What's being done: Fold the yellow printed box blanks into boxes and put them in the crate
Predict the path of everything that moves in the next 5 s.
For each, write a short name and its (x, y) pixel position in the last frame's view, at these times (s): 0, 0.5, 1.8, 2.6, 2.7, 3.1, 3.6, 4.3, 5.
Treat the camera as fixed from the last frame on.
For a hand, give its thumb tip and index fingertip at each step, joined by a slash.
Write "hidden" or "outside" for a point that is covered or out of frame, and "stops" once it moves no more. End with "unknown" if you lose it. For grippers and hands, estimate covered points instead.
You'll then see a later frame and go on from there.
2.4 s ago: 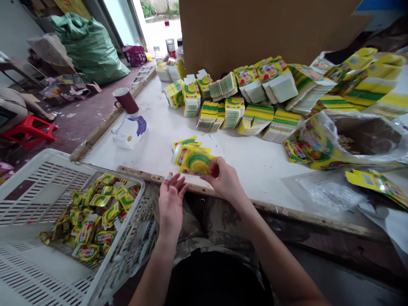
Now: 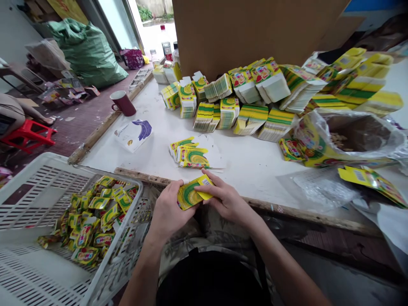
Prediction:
yellow printed box blank: (194, 157) (194, 157) (161, 189) (192, 204) (195, 200) (192, 190) (206, 199) (197, 190) (197, 191)
left hand: (196, 203)/(188, 184) (200, 199)/(187, 178) (148, 181)/(167, 179) (190, 235)/(180, 172) (184, 249)/(189, 180) (204, 209)/(188, 174) (209, 208)/(203, 183) (197, 201)/(190, 182) (199, 201)/(189, 183)
right hand: (205, 199)/(195, 188) (204, 190)/(200, 171) (176, 215)/(186, 204) (212, 183)/(203, 183) (215, 182)/(206, 182) (211, 185)/(196, 183) (208, 188)/(193, 178) (207, 196)/(196, 186) (206, 182)/(201, 174)

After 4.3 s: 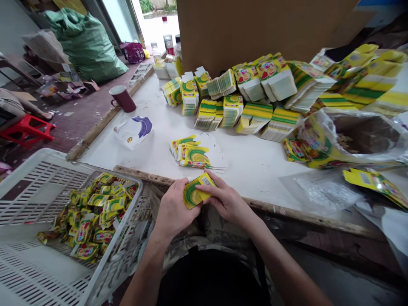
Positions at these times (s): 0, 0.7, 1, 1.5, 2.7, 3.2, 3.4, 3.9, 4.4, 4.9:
yellow printed box blank: (198, 190) (198, 191) (59, 213) (83, 223) stops
yellow printed box blank: (194, 156) (194, 156) (195, 157) (192, 166) (192, 195) (203, 200) (203, 201) (196, 191) (201, 191) (97, 206)
left hand: (198, 202)/(190, 182) (199, 201)/(190, 183) (100, 203)/(124, 182) (173, 191)/(172, 171) (206, 202)/(194, 180) (210, 206)/(201, 183) (207, 206)/(203, 187) (201, 201)/(192, 181) (204, 202)/(192, 176) (117, 206)/(121, 180)
right hand: (208, 197)/(197, 187) (208, 183)/(202, 174) (206, 166)/(207, 159) (202, 180)/(208, 179) (206, 192)/(213, 161) (201, 188)/(198, 174) (201, 193)/(196, 174) (204, 197)/(195, 176) (204, 197)/(204, 166) (203, 168)/(203, 160)

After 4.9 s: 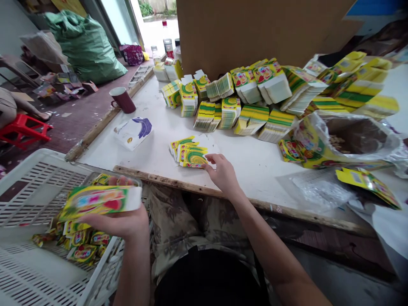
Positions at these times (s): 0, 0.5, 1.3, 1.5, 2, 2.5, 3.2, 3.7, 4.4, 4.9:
yellow printed box blank: (193, 156) (194, 157) (184, 184) (186, 181) (194, 189) (202, 199) (196, 191) (197, 191) (46, 196) (88, 225)
yellow printed box blank: hidden hidden (196, 157) (196, 157) (196, 157) (196, 157) (196, 157) (196, 157) (195, 158) (180, 177)
left hand: (119, 203)/(122, 179) (168, 183)/(168, 172) (175, 186)/(175, 178) (173, 182)/(171, 175) (204, 201)/(193, 179) (206, 207)/(197, 184) (195, 203)/(190, 181) (199, 202)/(192, 182) (89, 194)/(115, 180) (167, 192)/(172, 170)
right hand: (202, 168)/(202, 160) (204, 170)/(208, 163) (191, 198)/(195, 188) (201, 188)/(202, 190) (210, 187)/(215, 160) (204, 188)/(196, 174) (204, 200)/(195, 189) (204, 199)/(197, 180) (202, 168)/(204, 162) (191, 190)/(200, 182)

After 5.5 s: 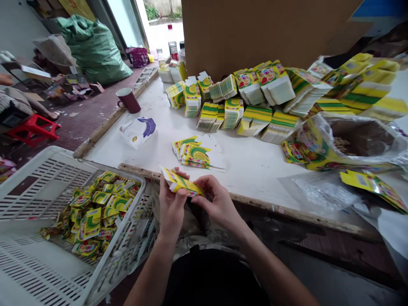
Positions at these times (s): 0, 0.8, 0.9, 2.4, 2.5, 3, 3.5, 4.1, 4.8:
yellow printed box blank: (182, 184) (203, 161) (187, 172) (204, 192) (200, 188) (197, 191) stops
left hand: (180, 189)/(177, 173) (187, 188)/(148, 157) (195, 189)/(167, 161) (205, 207)/(200, 181) (205, 204)/(193, 176) (204, 201)/(187, 179) (204, 204)/(193, 182) (204, 205)/(204, 187) (202, 204)/(193, 186)
right hand: (188, 201)/(194, 188) (211, 176)/(210, 177) (205, 183)/(202, 182) (221, 178)/(224, 170) (219, 184)/(221, 174) (211, 193)/(205, 179) (203, 198)/(198, 190) (198, 201)/(190, 181) (207, 200)/(198, 195)

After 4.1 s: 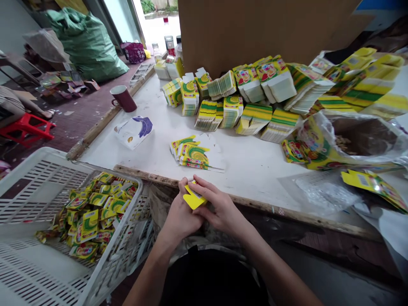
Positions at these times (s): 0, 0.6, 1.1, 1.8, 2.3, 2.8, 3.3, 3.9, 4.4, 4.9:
yellow printed box blank: (194, 196) (196, 196) (171, 181) hidden hidden hidden hidden hidden hidden hidden
yellow printed box blank: (194, 156) (194, 156) (194, 156) (194, 156) (192, 152) (157, 191) (183, 177) (183, 184) (192, 197) (188, 194)
left hand: (203, 208)/(204, 189) (201, 207)/(192, 188) (184, 188)/(176, 181) unknown
right hand: (197, 205)/(188, 184) (206, 203)/(197, 198) (214, 187)/(218, 163) (203, 163)/(204, 159) (203, 165)/(205, 162) (176, 210)/(189, 203) (197, 182)/(201, 181) (199, 188)/(206, 194) (206, 195)/(211, 163) (198, 199)/(190, 179)

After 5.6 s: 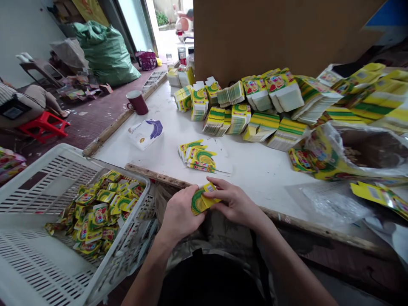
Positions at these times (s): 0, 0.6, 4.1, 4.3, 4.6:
yellow printed box blank: (204, 199) (189, 185) hidden hidden hidden
left hand: (204, 210)/(201, 189) (191, 194)/(178, 175) unknown
right hand: (214, 205)/(204, 196) (206, 182)/(206, 165) (205, 169)/(207, 161) (209, 171)/(210, 165) (209, 172)/(212, 165)

